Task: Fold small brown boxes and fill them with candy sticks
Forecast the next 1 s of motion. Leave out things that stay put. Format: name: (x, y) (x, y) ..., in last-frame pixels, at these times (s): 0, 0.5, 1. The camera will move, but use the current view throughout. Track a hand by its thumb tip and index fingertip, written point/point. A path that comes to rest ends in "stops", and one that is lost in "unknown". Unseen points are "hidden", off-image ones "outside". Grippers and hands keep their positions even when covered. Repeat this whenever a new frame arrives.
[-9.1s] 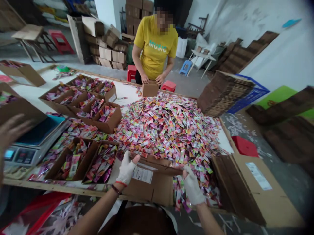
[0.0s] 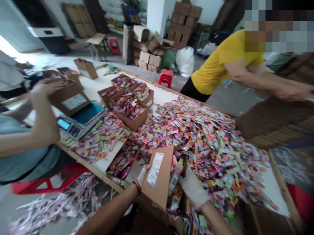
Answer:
small brown cardboard box: (123, 160) (116, 156) (103, 144)
small brown cardboard box: (162, 176) (135, 167) (115, 160)

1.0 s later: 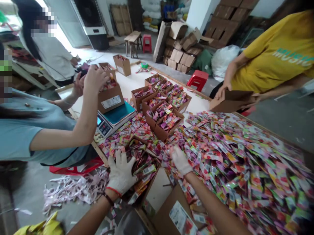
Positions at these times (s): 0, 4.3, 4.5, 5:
small brown cardboard box: (132, 153) (127, 164) stops
small brown cardboard box: (177, 215) outside outside outside
left hand: (135, 177)/(134, 159) outside/(191, 218) outside outside
right hand: (169, 150)/(166, 151) outside outside outside

